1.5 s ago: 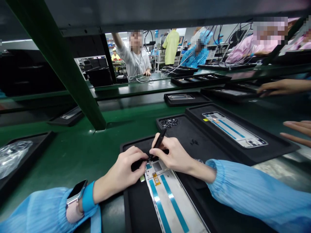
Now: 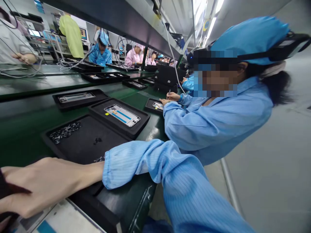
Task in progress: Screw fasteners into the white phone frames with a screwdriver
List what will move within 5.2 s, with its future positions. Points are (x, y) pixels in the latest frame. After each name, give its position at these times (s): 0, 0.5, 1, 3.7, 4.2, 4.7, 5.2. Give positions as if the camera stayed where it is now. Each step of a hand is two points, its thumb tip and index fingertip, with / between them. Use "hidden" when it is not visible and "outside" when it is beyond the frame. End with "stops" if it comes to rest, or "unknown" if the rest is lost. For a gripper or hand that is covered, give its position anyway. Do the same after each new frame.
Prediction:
black pen-shaped tool: hidden hidden (65, 148) hidden hidden hidden (60, 184)
black tray with white phone frame: (53, 217) (53, 217) (6, 149) outside stops
black tray with white phone frame: (79, 98) (79, 98) (79, 98) hidden (80, 216) outside outside

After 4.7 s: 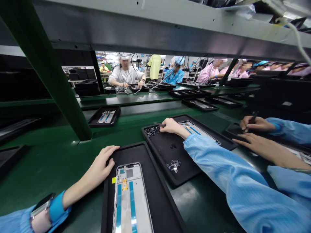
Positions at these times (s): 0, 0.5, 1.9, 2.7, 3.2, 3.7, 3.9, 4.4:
black pen-shaped tool: hidden (138, 157) (137, 152) (131, 164) (128, 168) (134, 156) (131, 158) (141, 146)
left hand: (113, 157)/(120, 148) (128, 151)/(131, 166) (118, 171)/(123, 170) (120, 171)/(125, 170) (118, 173)/(126, 171) (121, 172)/(127, 173) (123, 175)/(127, 177) (118, 170)/(126, 172)
right hand: (162, 130)/(162, 131) (132, 155)/(129, 157) (134, 163)/(133, 164) (131, 169)/(128, 169) (130, 171)/(130, 171) (132, 167)/(130, 168) (132, 167)/(131, 168) (135, 138)/(133, 155)

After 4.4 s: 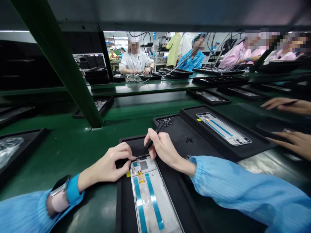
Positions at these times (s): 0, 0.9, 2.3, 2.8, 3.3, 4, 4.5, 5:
black pen-shaped tool: (153, 137) (145, 141) (143, 144) (146, 135) (158, 94) hidden hidden hidden
black tray with white phone frame: (152, 193) (152, 193) (152, 193) (152, 193) (146, 154) (133, 124) (133, 112) (131, 103)
black tray with white phone frame: (209, 96) (209, 96) (209, 96) (209, 96) (149, 98) (146, 99) (148, 86) (115, 169)
right hand: (147, 129)/(144, 146) (137, 147)/(139, 149) (137, 150)/(138, 154) (137, 141)/(139, 143) (157, 98)/(159, 101) (157, 105)/(158, 101) (169, 92)/(168, 89) (191, 147)/(178, 149)

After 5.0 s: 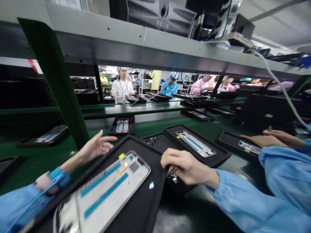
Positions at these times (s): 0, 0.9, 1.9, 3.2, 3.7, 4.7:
black tray with white phone frame: (104, 194) (135, 201) (143, 197) stops
right hand: (174, 162)/(163, 165) (157, 137)/(156, 139) (158, 140)/(159, 144) (160, 142)/(160, 144) (159, 141)/(160, 144) (152, 149)/(151, 151)

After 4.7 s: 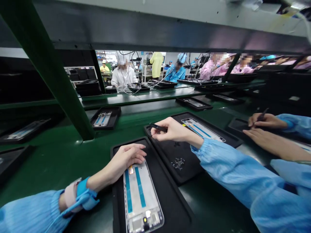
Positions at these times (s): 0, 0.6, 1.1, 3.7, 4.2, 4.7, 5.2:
black pen-shaped tool: (158, 128) (152, 136) (150, 135) (131, 145) (123, 157) (134, 163) (137, 159)
left hand: (144, 146)/(146, 147) (150, 143)/(150, 144) (151, 148)/(148, 147) unknown
right hand: (155, 139)/(154, 140) (151, 145)/(148, 145) (150, 147)/(150, 148) (129, 151)/(130, 151) (129, 161)/(126, 157) (131, 168)/(129, 169) (131, 164)/(129, 165)

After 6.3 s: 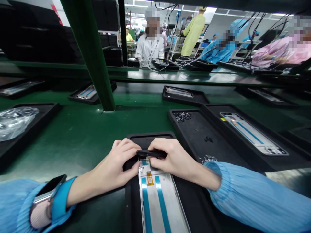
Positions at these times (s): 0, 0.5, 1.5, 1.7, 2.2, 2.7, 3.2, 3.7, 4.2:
black pen-shaped tool: (151, 154) (148, 159) (153, 142) (171, 129) (162, 137) (162, 139) (162, 140) (156, 139) (154, 138)
left hand: (139, 161)/(144, 158) (138, 161)/(147, 156) (143, 166)/(143, 162) (142, 164)/(145, 161) (140, 160)/(143, 164) (141, 160)/(142, 164) (141, 161)/(143, 163) (139, 161)/(146, 160) (135, 160)/(146, 159)
right hand: (152, 157)/(150, 158) (154, 159)/(151, 160) (150, 153)/(151, 155) (154, 133)/(153, 147) (149, 145)/(151, 147) (148, 148)/(149, 151) (149, 147)/(149, 151) (146, 150)/(148, 152) (146, 146)/(150, 149)

